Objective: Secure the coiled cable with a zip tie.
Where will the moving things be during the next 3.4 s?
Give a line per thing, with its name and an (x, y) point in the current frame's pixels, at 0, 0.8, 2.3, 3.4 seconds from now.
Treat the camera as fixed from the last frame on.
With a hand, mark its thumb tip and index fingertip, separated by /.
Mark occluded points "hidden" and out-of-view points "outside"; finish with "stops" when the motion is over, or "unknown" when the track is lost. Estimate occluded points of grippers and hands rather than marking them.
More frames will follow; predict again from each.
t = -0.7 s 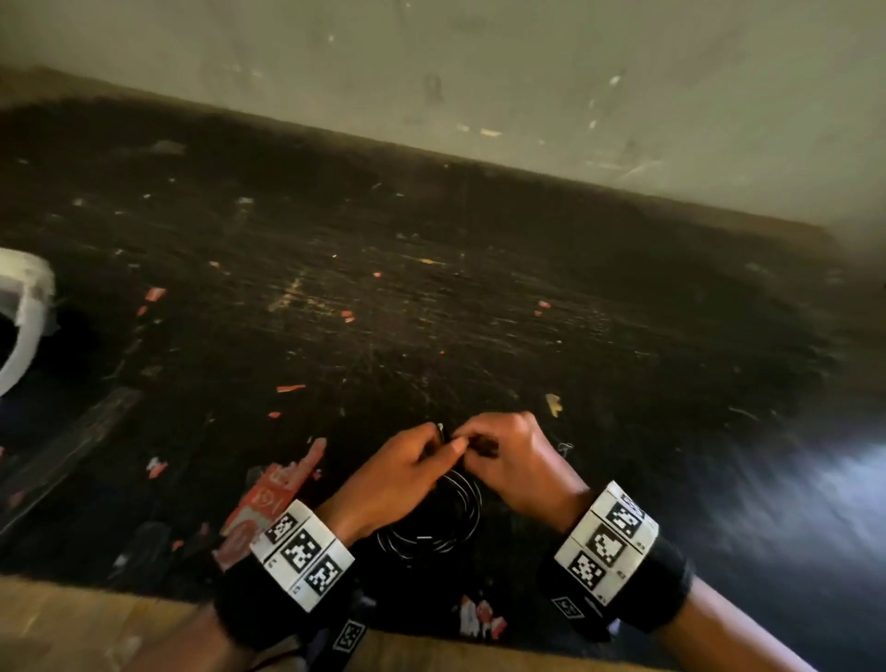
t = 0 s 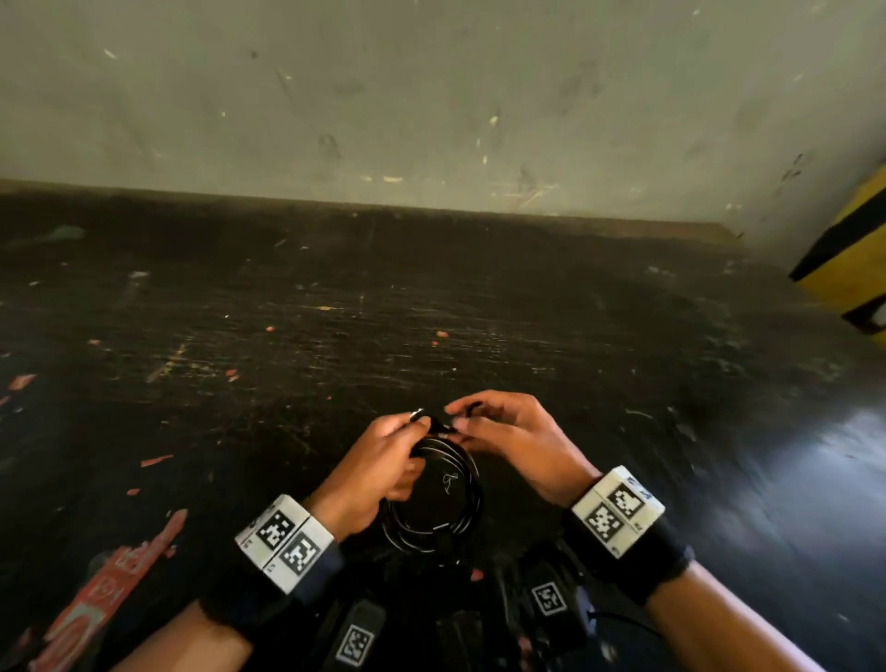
coiled black cable: (432, 492) (468, 461) (477, 458) (478, 475)
black zip tie: (440, 421) hidden (480, 392) (488, 414)
left hand: (430, 418)/(440, 435) (457, 388)/(460, 409) (471, 398)/(486, 410) (484, 414)/(479, 438)
right hand: (461, 423)/(447, 408) (488, 449)/(491, 446) (494, 427)/(476, 413) (490, 414)/(485, 410)

